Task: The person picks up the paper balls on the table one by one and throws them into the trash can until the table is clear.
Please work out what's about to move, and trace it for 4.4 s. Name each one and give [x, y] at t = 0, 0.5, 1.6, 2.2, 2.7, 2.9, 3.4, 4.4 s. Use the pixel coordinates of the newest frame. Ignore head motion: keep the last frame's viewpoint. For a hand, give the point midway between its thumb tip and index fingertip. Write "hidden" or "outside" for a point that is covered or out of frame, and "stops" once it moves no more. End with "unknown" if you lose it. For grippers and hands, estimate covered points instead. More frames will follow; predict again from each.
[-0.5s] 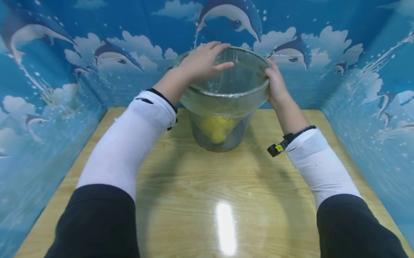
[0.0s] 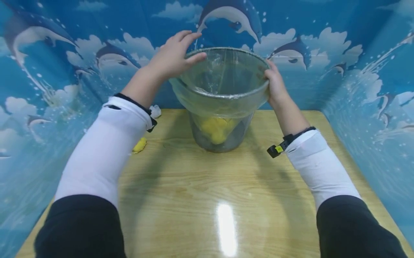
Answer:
left hand: [201, 42] [165, 48] [126, 96] [139, 125] [149, 135] [150, 138] [149, 145] [144, 147]

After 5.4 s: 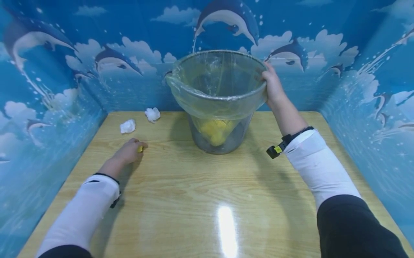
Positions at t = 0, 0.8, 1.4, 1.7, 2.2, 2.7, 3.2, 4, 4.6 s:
yellow crumpled paper ball: [140, 148] [138, 145] [133, 129] [129, 115] [129, 84] [143, 58] [166, 50] [213, 56] [221, 65]
left hand: [143, 150] [141, 146] [137, 130] [134, 116] [134, 84] [148, 58] [172, 48] [221, 54] [230, 64]

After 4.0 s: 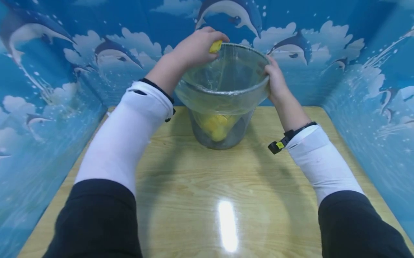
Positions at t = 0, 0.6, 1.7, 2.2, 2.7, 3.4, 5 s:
yellow crumpled paper ball: [215, 47] [223, 56] hidden hidden hidden hidden hidden
left hand: [223, 46] [232, 57] [186, 42] [134, 29] [115, 52] [145, 85] unknown

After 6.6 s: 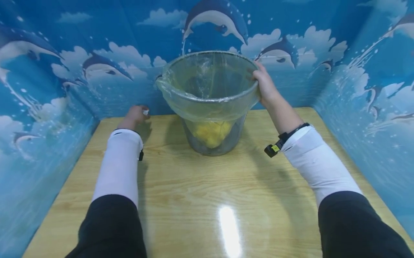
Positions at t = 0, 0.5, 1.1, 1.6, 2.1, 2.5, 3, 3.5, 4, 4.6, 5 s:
white crumpled paper ball: [146, 112] [136, 94] [139, 65] [158, 48] [184, 49] [198, 49] [214, 54] hidden hidden hidden hidden
left hand: [147, 114] [139, 94] [144, 62] [166, 46] [191, 46] [206, 46] [222, 53] [227, 54] [217, 50] [170, 39] [120, 42]

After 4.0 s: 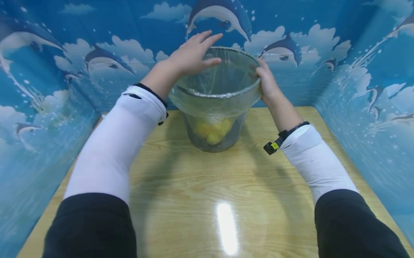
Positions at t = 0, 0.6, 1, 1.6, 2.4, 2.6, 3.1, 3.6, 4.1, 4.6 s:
left hand: [220, 46] [174, 34] [123, 36] [107, 67] [123, 103] [127, 109] [135, 122] [130, 130] stops

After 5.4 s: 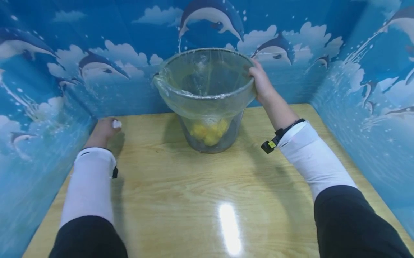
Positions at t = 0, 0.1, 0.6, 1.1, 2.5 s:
white crumpled paper ball: [117, 124] [114, 121] [119, 88] [136, 55] [212, 48]
left hand: [117, 125] [114, 121] [118, 85] [138, 53] [220, 45]

